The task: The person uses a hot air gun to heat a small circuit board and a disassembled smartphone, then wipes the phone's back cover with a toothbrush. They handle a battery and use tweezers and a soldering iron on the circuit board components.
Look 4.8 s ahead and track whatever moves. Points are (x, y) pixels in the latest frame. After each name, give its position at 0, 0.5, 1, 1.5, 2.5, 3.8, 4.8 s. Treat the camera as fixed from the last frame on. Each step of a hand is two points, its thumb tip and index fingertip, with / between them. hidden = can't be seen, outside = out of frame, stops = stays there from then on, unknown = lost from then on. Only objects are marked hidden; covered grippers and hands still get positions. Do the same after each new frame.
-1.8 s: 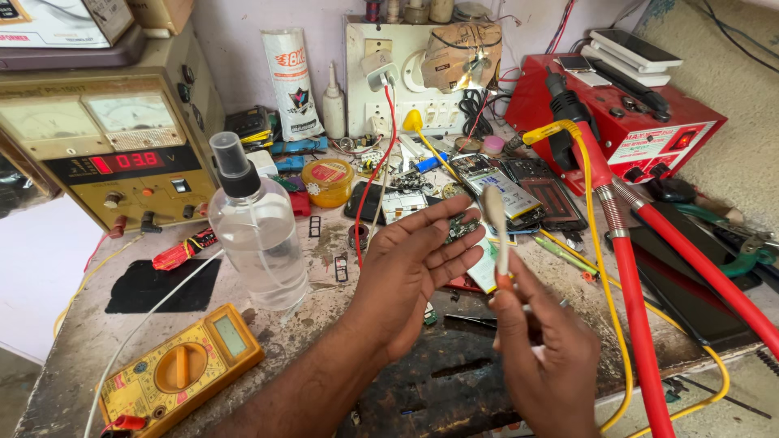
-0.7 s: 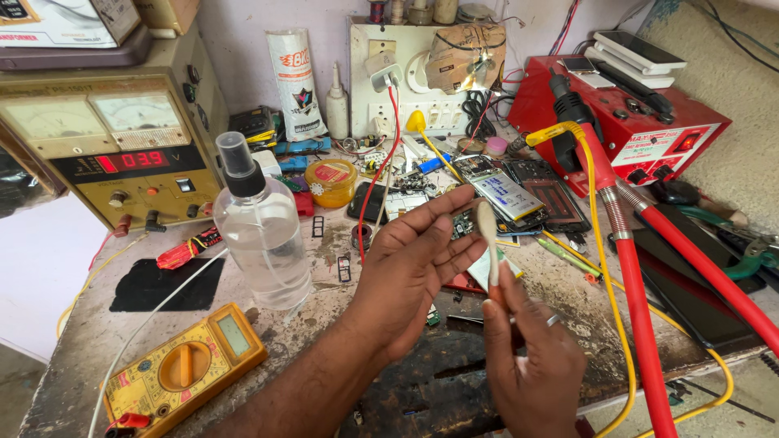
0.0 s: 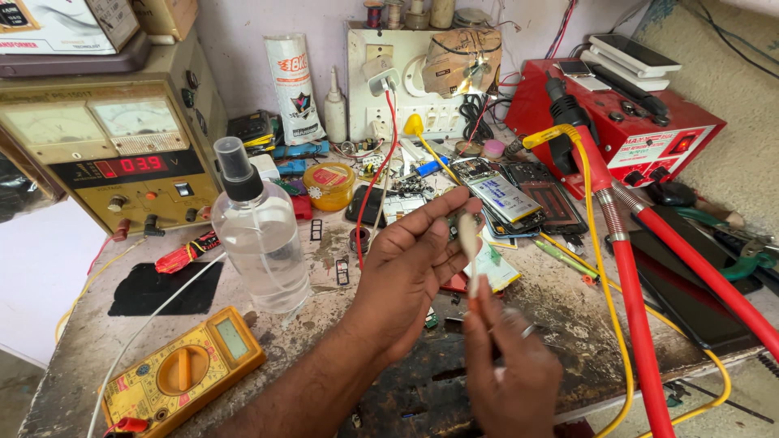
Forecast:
small green circuit board: (453, 226) (449, 231) (439, 211) (437, 222) (451, 232) (428, 229) (420, 229)
white and orange toothbrush: (473, 277) (467, 266) (453, 284) (457, 269) (521, 271) (532, 273) (532, 273)
red and black hot air gun: (585, 147) (585, 147) (585, 147) (585, 147) (585, 147) (755, 149) (582, 253)
left hand: (441, 221)/(465, 195) (439, 227)/(459, 199) (426, 225)/(433, 198) (430, 229)/(440, 203) (450, 241)/(458, 225) (431, 233)/(438, 218) (422, 237)/(431, 208)
right hand: (472, 316)/(484, 277) (465, 306)/(473, 271) (448, 310)/(458, 277) (451, 294)/(459, 265) (533, 284)/(535, 257) outside/(772, 184) (606, 255)/(631, 243)

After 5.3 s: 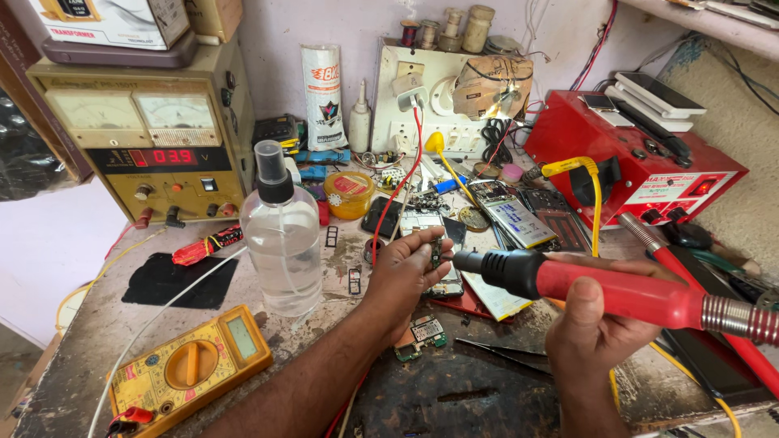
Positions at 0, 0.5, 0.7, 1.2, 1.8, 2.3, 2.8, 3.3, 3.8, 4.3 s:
small green circuit board: (436, 252) (437, 254) (440, 255) (439, 257) (443, 258) (444, 260) stops
red and black hot air gun: (587, 285) (580, 285) (582, 290) (595, 297) (583, 297) (594, 294) (595, 293) (599, 290) (604, 293) (594, 297)
left hand: (425, 250)/(443, 234) (420, 239)/(445, 234) (431, 246)/(447, 236) (438, 255)/(449, 241) (432, 250)/(451, 238) (436, 250)/(453, 240) (452, 270)/(455, 248) (452, 267)/(457, 249) (444, 249)/(450, 247) (441, 251)/(440, 250)
right hand: (586, 281)/(617, 274) (576, 286)/(609, 278) (577, 288)/(607, 278) (586, 289)/(630, 282) (568, 281)/(614, 274) (578, 279)/(621, 273) (580, 274)/(627, 273) (588, 275)/(632, 271) (596, 276)/(633, 273) (583, 280)/(618, 276)

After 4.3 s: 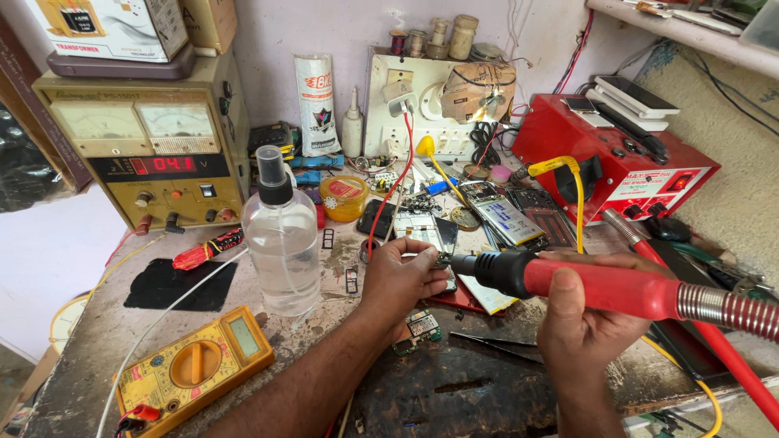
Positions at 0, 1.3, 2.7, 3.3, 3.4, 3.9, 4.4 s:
red and black hot air gun: (570, 281) (597, 281) (595, 285) (594, 283) (593, 282) (611, 281) (577, 276)
left hand: (433, 251)/(433, 250) (444, 258)/(445, 251) (436, 253)/(419, 218) (437, 253)/(419, 220) (435, 253)/(421, 221) (444, 260)/(447, 240) (414, 227)/(446, 239)
right hand: (564, 270)/(596, 265) (601, 269)/(641, 264) (595, 272)/(621, 267) (595, 270)/(630, 270) (596, 272)/(630, 272) (618, 268)/(636, 273) (578, 264)/(606, 260)

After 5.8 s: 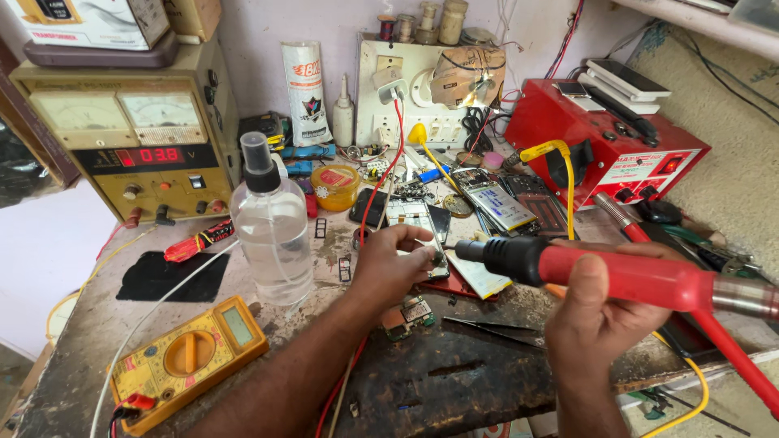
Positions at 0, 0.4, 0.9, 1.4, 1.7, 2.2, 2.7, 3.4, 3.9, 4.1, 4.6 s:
small green circuit board: (436, 257) (427, 338) stops
red and black hot air gun: (584, 270) (608, 283) (516, 257) (529, 244) (535, 246) (527, 249) (530, 251) (541, 246) (533, 249) (532, 251) (568, 228)
grey smartphone display frame: (413, 223) (413, 223) (413, 223) (413, 223) (413, 223) (413, 223) (413, 223) (413, 223) (413, 223) (413, 223) (433, 234)
left hand: (431, 251)/(432, 239) (439, 335)/(445, 318) (404, 353)/(399, 279) (393, 279)/(404, 268) (403, 266)/(414, 259) (411, 271)/(408, 264) (374, 314)/(382, 318) (432, 261)/(430, 252) (393, 300)/(395, 308) (408, 292)/(392, 294) (451, 260)/(382, 226)
right hand: (591, 261)/(601, 264) (629, 273)/(634, 280) (510, 240)/(535, 228) (533, 218)/(548, 211) (544, 223)/(551, 223) (529, 230)/(540, 220) (531, 229)/(545, 219) (552, 221)/(564, 213) (542, 229)/(549, 222) (545, 227)/(554, 223) (575, 218)/(604, 210)

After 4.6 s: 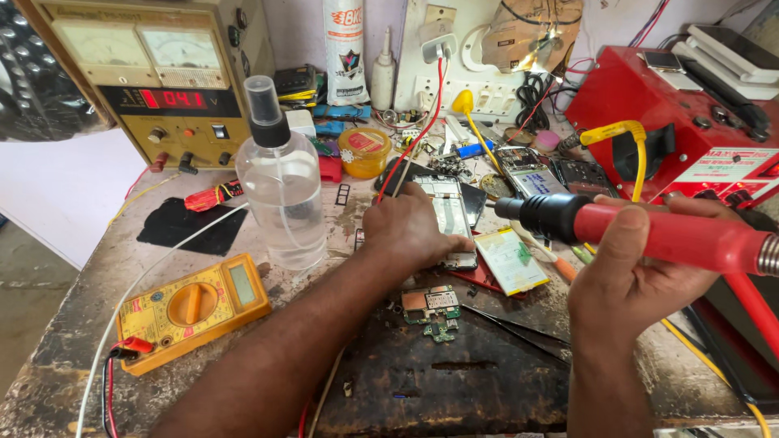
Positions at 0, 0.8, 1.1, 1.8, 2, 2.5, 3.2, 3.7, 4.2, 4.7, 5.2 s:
red and black hot air gun: (623, 229) (605, 238) (598, 241) (592, 237) (598, 233) (619, 240) (639, 229) (636, 211) (630, 219) (634, 231) (633, 235)
grey smartphone display frame: (447, 219) (408, 166) (411, 165) (407, 161) (405, 161) (435, 193) (430, 194) (440, 207) (428, 209) stops
left hand: (473, 247)/(401, 200) (418, 179)/(413, 161) (418, 176)/(421, 159) (414, 171)/(415, 157) (413, 172)/(414, 158) (438, 205)/(445, 195) (441, 199)/(443, 182) (436, 197)/(448, 176) (426, 170)/(435, 181) (448, 184)/(447, 167) (441, 189)/(435, 172)
right hand: (635, 218)/(677, 211) (624, 239)/(648, 227) (606, 235)/(634, 230) (599, 231)/(616, 226) (601, 226)/(633, 224) (628, 236)/(652, 235) (677, 238)/(711, 228) (653, 230)/(698, 214) (649, 236)/(693, 220) (661, 253)/(693, 232) (668, 250)/(699, 229)

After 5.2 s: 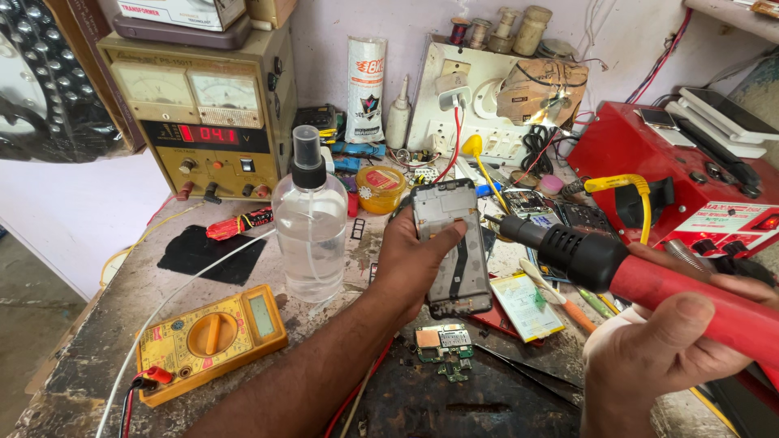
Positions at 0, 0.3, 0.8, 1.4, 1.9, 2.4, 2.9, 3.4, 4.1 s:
red and black hot air gun: (651, 287) (643, 291) (630, 293) (653, 283) (634, 303) (649, 296) (648, 279) (633, 283) (640, 283)
grey smartphone display frame: (452, 247) (449, 240) (449, 240) (449, 251) (457, 240) (459, 246) (473, 253) (481, 260) (479, 263)
left hand: (462, 230)/(457, 213) (459, 227)/(452, 206) (459, 228)/(456, 210) (420, 206)/(437, 207) (445, 228)/(453, 203) (448, 230)/(457, 202) (448, 214)/(468, 210) (458, 233)/(477, 213) (454, 237)/(475, 219)
right hand: (686, 304)/(712, 285) (678, 309)/(706, 290) (658, 310)/(692, 294) (682, 314)/(707, 294) (671, 324)/(697, 304) (677, 322)/(713, 303) (649, 300)/(703, 290) (645, 303)/(688, 291) (657, 306)/(701, 293)

